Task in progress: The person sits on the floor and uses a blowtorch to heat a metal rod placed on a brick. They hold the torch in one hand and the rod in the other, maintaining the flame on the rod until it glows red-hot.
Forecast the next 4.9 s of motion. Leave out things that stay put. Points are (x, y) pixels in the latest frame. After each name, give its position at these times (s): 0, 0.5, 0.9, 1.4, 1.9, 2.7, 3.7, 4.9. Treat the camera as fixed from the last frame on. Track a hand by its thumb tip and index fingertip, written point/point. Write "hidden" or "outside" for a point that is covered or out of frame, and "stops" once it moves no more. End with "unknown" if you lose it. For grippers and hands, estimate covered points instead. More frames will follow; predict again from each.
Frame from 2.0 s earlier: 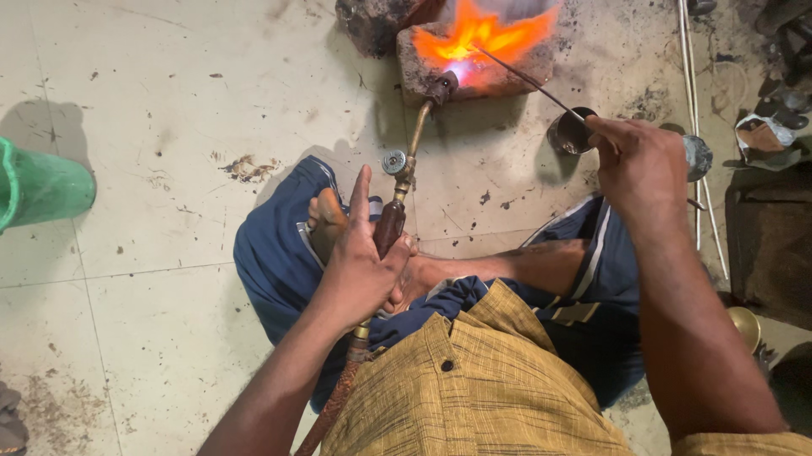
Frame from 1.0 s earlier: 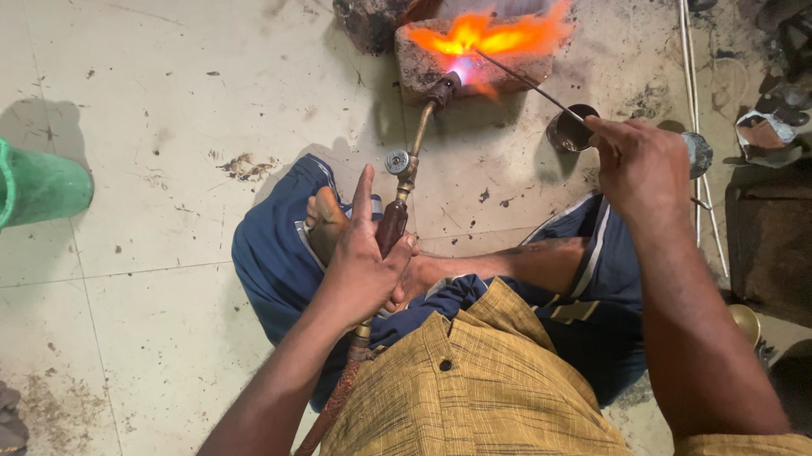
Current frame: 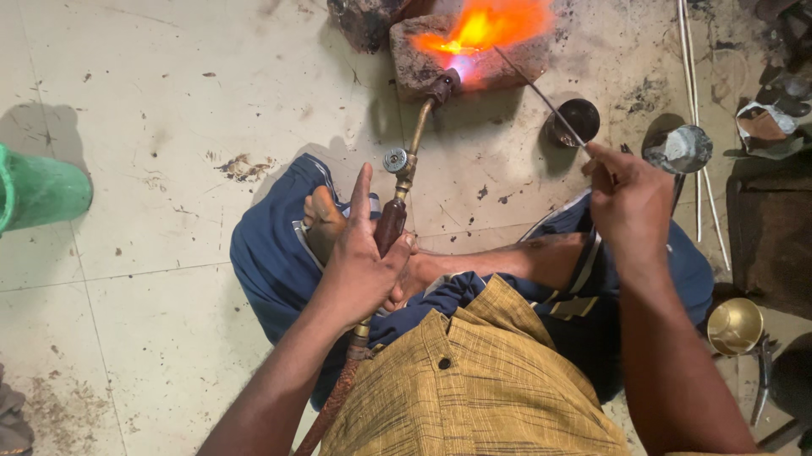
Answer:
thin metal rod: (542, 98) (530, 109) stops
right hand: (598, 165)/(593, 144) (581, 171)/(572, 151) (579, 168)/(570, 150) (575, 170)/(567, 150) (579, 168)/(568, 149) stops

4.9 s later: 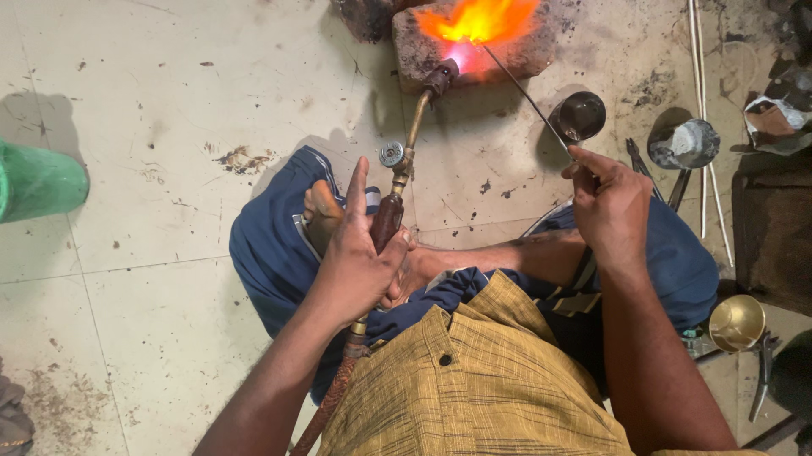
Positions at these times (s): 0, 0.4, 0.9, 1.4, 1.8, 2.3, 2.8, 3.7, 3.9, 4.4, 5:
thin metal rod: (529, 99) (529, 98) (530, 100) (531, 102) (533, 95) (518, 95) (520, 101) (501, 96) (506, 99) (539, 89) (526, 107)
right hand: (584, 166)/(575, 144) (584, 166)/(575, 146) (584, 165)/(575, 145) (584, 166)/(575, 145) (587, 164)/(582, 144) (569, 163)/(564, 141) (570, 165)/(565, 146) (546, 158)/(539, 139) (554, 161)/(545, 141) (590, 168)/(584, 146) (573, 202)/(565, 159)

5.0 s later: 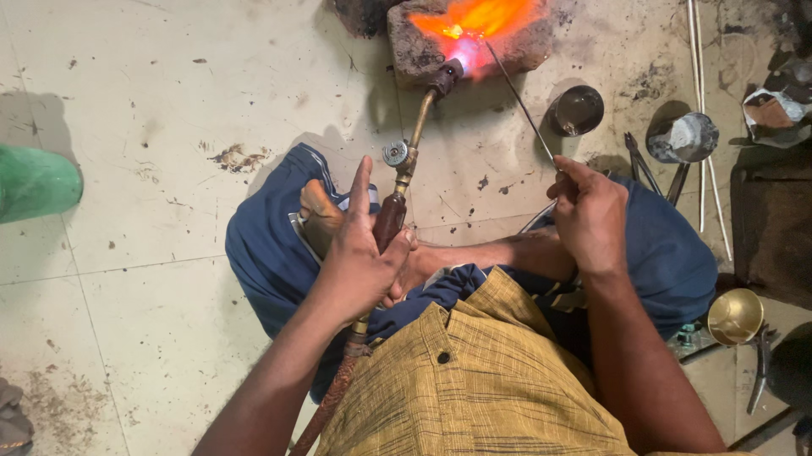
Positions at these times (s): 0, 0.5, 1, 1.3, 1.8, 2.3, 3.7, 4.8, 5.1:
right hand: (570, 197)/(561, 155) (566, 195)/(555, 154) (570, 192)/(560, 153) (565, 181)/(555, 151) (567, 176)/(557, 149) stops

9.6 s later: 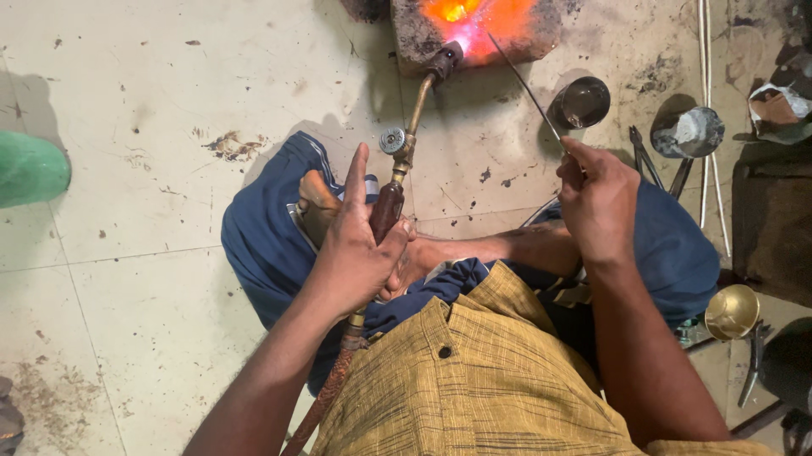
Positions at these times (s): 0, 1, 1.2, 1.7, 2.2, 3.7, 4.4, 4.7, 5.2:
thin metal rod: (527, 87) (519, 83) (534, 91) (525, 89) (522, 87) (512, 70) (530, 65) (527, 74) (511, 77)
right hand: (571, 165)/(565, 137) (566, 165)/(561, 137) (575, 167)/(571, 143) (566, 175)/(564, 147) (561, 168)/(558, 140) (566, 138)/(557, 112) (582, 134)/(579, 113) (578, 140)/(574, 117) (564, 140)/(557, 119)

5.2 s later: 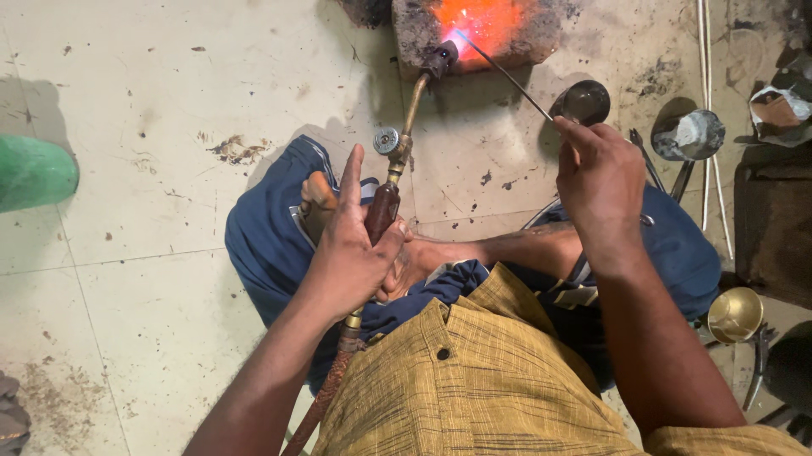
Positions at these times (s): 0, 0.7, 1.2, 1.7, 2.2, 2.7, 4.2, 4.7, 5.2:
thin metal rod: (511, 80) (514, 75) (532, 61) (528, 88) (524, 73) (513, 78) (516, 69) stops
right hand: (565, 142)/(557, 121) (566, 137)/(557, 114) (586, 129)/(584, 111) (580, 151)/(577, 129) (578, 139)/(575, 119) (570, 141)/(563, 119) (571, 134)/(569, 119) (570, 140)/(566, 115) (568, 136)/(564, 112)

